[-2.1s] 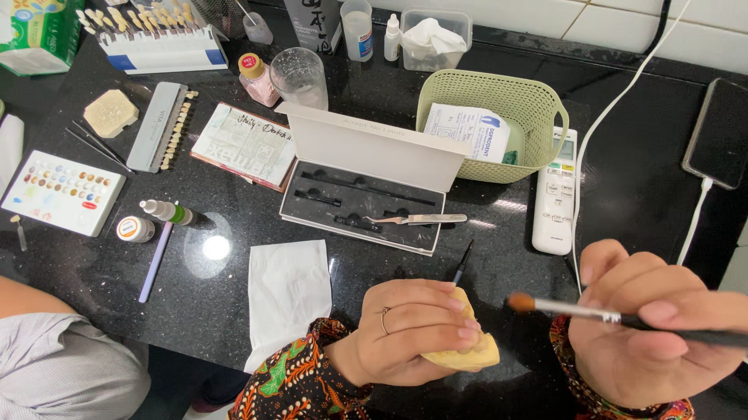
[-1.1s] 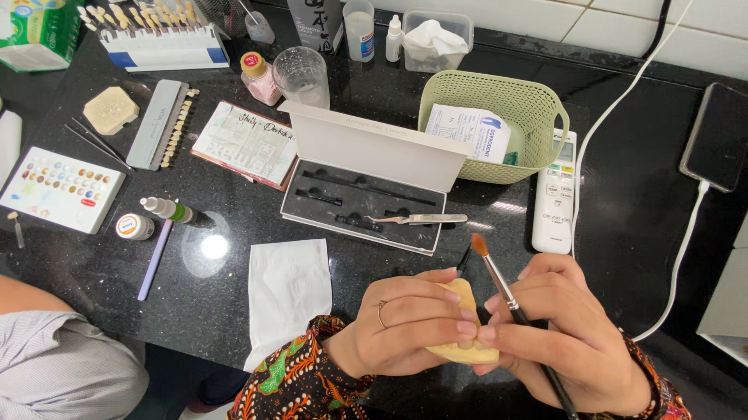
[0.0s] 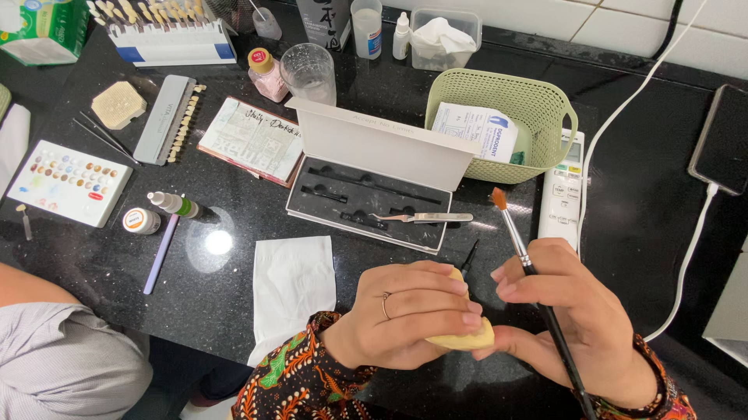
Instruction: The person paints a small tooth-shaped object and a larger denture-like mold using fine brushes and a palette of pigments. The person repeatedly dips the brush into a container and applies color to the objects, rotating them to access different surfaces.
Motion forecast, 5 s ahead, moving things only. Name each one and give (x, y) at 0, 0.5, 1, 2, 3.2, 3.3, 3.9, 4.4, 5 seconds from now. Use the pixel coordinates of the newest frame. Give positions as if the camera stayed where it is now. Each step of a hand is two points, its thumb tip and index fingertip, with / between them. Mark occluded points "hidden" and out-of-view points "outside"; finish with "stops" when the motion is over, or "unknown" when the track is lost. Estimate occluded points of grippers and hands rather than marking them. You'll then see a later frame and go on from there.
yellow dental mold: (466, 335) (463, 312) (467, 314) (470, 314) (461, 246) (460, 247) (461, 238) stops
black brush with orange bristles: (545, 303) (613, 374) (621, 334) (632, 280) (532, 270) stops
left hand: (473, 331)/(473, 318) (469, 307)/(465, 298) (474, 311)/(471, 300) (472, 312)/(472, 301) (471, 305)/(455, 249) (468, 293)/(456, 240) (458, 266)/(455, 234) (462, 270)/(456, 246) (468, 280)/(465, 245)
right hand: (485, 353)/(512, 292) (621, 380)/(569, 354) (639, 350)/(569, 327) (661, 274)/(587, 279) (476, 271)/(469, 231) (478, 269)/(469, 231) (470, 268)/(466, 226) (472, 268)/(467, 226) (475, 265)/(471, 226)

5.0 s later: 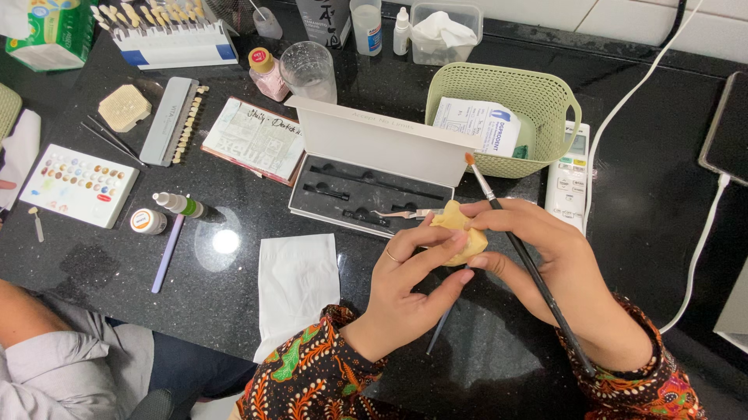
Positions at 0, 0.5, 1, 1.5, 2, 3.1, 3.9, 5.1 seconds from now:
yellow dental mold: (460, 233) (444, 274) (448, 293) (450, 297) (454, 300) (456, 306) (456, 308) (454, 317)
black brush with orange bristles: (529, 264) (524, 285) (545, 294) (624, 341) (629, 288) (638, 284) (632, 250) (626, 242)
left hand: (468, 275)/(464, 240) (467, 282)/(456, 260) (468, 299)/(459, 287) (473, 308)/(458, 297) (470, 310)/(466, 302) (474, 317)/(471, 311) (472, 320)/(474, 317) (475, 332)/(463, 305)
right hand: (475, 261)/(470, 221) (464, 288)/(457, 253) (480, 304)/(473, 245) (663, 367)/(569, 330) (670, 294)/(580, 289) (647, 299)/(567, 297) (663, 251)/(579, 270) (632, 247)/(580, 248)

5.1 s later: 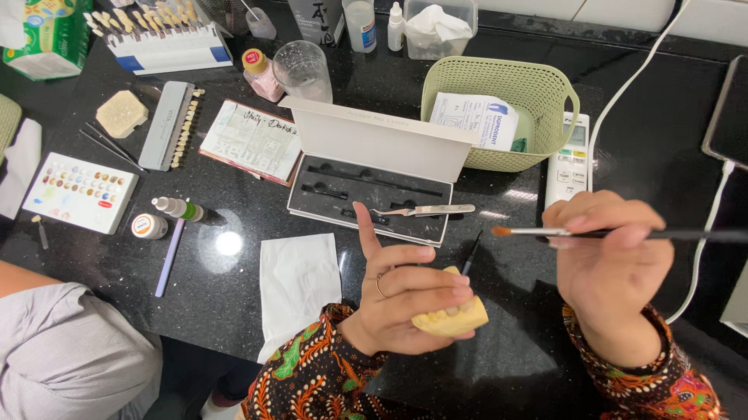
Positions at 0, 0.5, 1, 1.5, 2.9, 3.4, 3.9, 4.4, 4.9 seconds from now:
yellow dental mold: (453, 315) (395, 236) (379, 225) (432, 297) (450, 337) stops
black brush with orange bristles: (625, 234) (491, 289) (481, 281) stops
gray-handled fine brush: (467, 266) (467, 266) (449, 325) (602, 251) (579, 263) (581, 263) (584, 269) stops
left hand: (476, 329)/(462, 303) (420, 234)/(397, 214) (405, 224)/(375, 205) (460, 300)/(440, 282) (471, 347)/(461, 324) stops
right hand: (629, 239)/(578, 241) (504, 290)/(485, 258) (471, 304)/(455, 298) (588, 267)/(593, 238) (572, 289)/(569, 240) (572, 287)/(567, 244) (572, 290)/(571, 249) (576, 295)/(576, 249) (581, 290)/(577, 250)

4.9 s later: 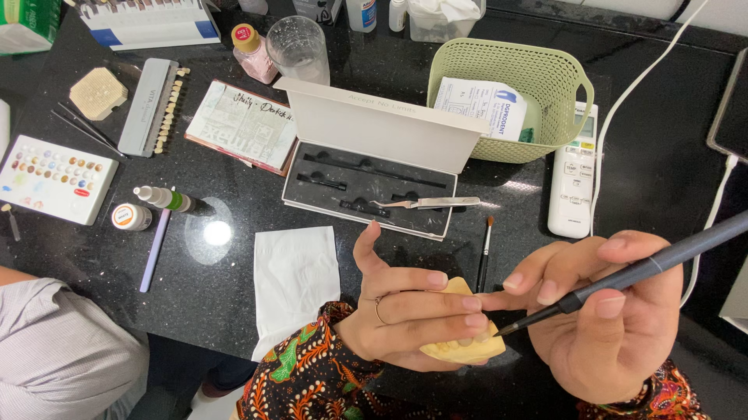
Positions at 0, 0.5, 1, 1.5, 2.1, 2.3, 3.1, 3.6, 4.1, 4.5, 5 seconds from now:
yellow dental mold: (465, 342) (465, 343) (466, 343) (471, 342) (472, 342) (472, 342) (471, 345) (457, 328) (452, 292) (460, 233) (459, 231)
gray-handled fine brush: (631, 274) (632, 279) (632, 285) (638, 302) (641, 300) (642, 303) (650, 320) (587, 352) (538, 326) (538, 292) (537, 290)
left hand: (487, 346)/(479, 327) (483, 345)/(478, 328) (486, 349)/(479, 328) (483, 347)/(485, 332) (486, 346)/(484, 335) (486, 343)/(484, 335) (490, 350)/(486, 342) (480, 351)/(474, 348) (484, 313)/(476, 332) (467, 272)/(464, 242) (461, 268)/(453, 249)
right hand: (611, 292)/(604, 248) (612, 299)/(607, 253) (612, 300)/(610, 255) (625, 322)/(624, 265) (623, 320)/(625, 265) (625, 319)/(625, 264) (665, 335)/(644, 294) (535, 372)/(539, 324) (473, 340)/(488, 295) (475, 275)/(483, 233) (473, 271)/(483, 231)

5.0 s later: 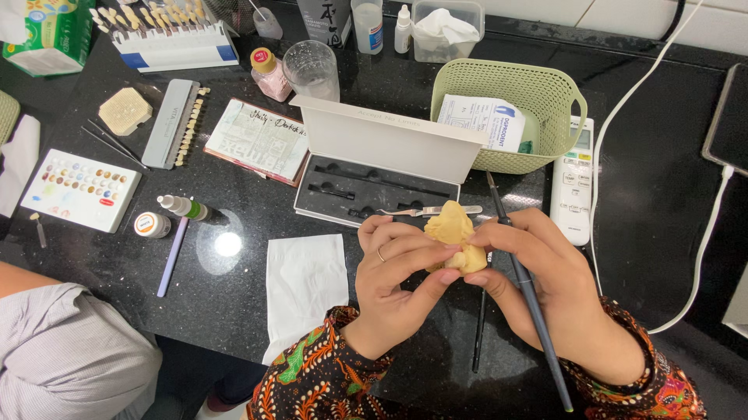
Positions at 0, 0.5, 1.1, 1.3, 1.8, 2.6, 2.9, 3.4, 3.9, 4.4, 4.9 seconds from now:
yellow dental mold: (456, 237) (454, 238) (451, 240) (446, 241) (413, 247) (462, 289) (446, 297) (445, 285) (455, 289) (437, 278) (437, 278)
gray-handled fine brush: (529, 292) (528, 293) (530, 289) (525, 286) (457, 279) (520, 331) (500, 336) (497, 332) (493, 323) (577, 370) outside
small ivory tooth crown: hidden (453, 261) (439, 263) (382, 232) (384, 208) (382, 233) (399, 255) (394, 238) (405, 234) (462, 299) (512, 349)
left hand: (458, 272)/(450, 254) (455, 273)/(447, 253) (442, 277)/(435, 258) (377, 240)/(387, 221) (378, 206)/(394, 206) (375, 246)/(387, 230) (395, 269)/(397, 255) (386, 250)/(402, 241) (391, 241)/(415, 246) (445, 304)/(475, 309) (490, 355)/(524, 358)
right hand: (470, 275)/(478, 236) (468, 275)/(476, 235) (469, 274)/(476, 234) (465, 273)/(477, 233) (437, 269)/(426, 266) (476, 320)/(488, 295) (464, 332)/(467, 304) (460, 316)/(464, 293) (460, 309)/(463, 287) (537, 320)/(544, 326) outside

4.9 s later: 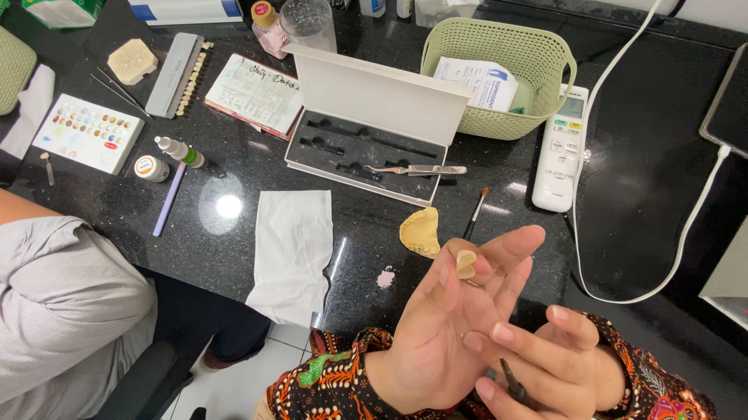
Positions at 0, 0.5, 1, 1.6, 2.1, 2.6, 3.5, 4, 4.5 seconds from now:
gray-handled fine brush: (517, 387) (512, 396) (577, 389) (587, 381) (595, 244) outside outside (341, 154) (358, 149)
small ivory tooth crown: (465, 264) (473, 273) (467, 276) (457, 271) (377, 271) (249, 288) (230, 299) (225, 346) (224, 370)
left hand: (444, 267)/(477, 273) (452, 278)/(482, 283) (445, 283)/(477, 285) (437, 280)/(470, 286) (362, 275)/(386, 281) (237, 293)/(255, 289) (217, 303)/(235, 302) (216, 351)/(234, 350) (213, 377)/(233, 373)
right hand: (494, 365)/(483, 376) (493, 386)/(486, 389) (525, 385)/(528, 393) (572, 410)/(537, 359) (569, 241)/(553, 250) outside outside (331, 180)/(335, 168) (346, 171)/(351, 158)

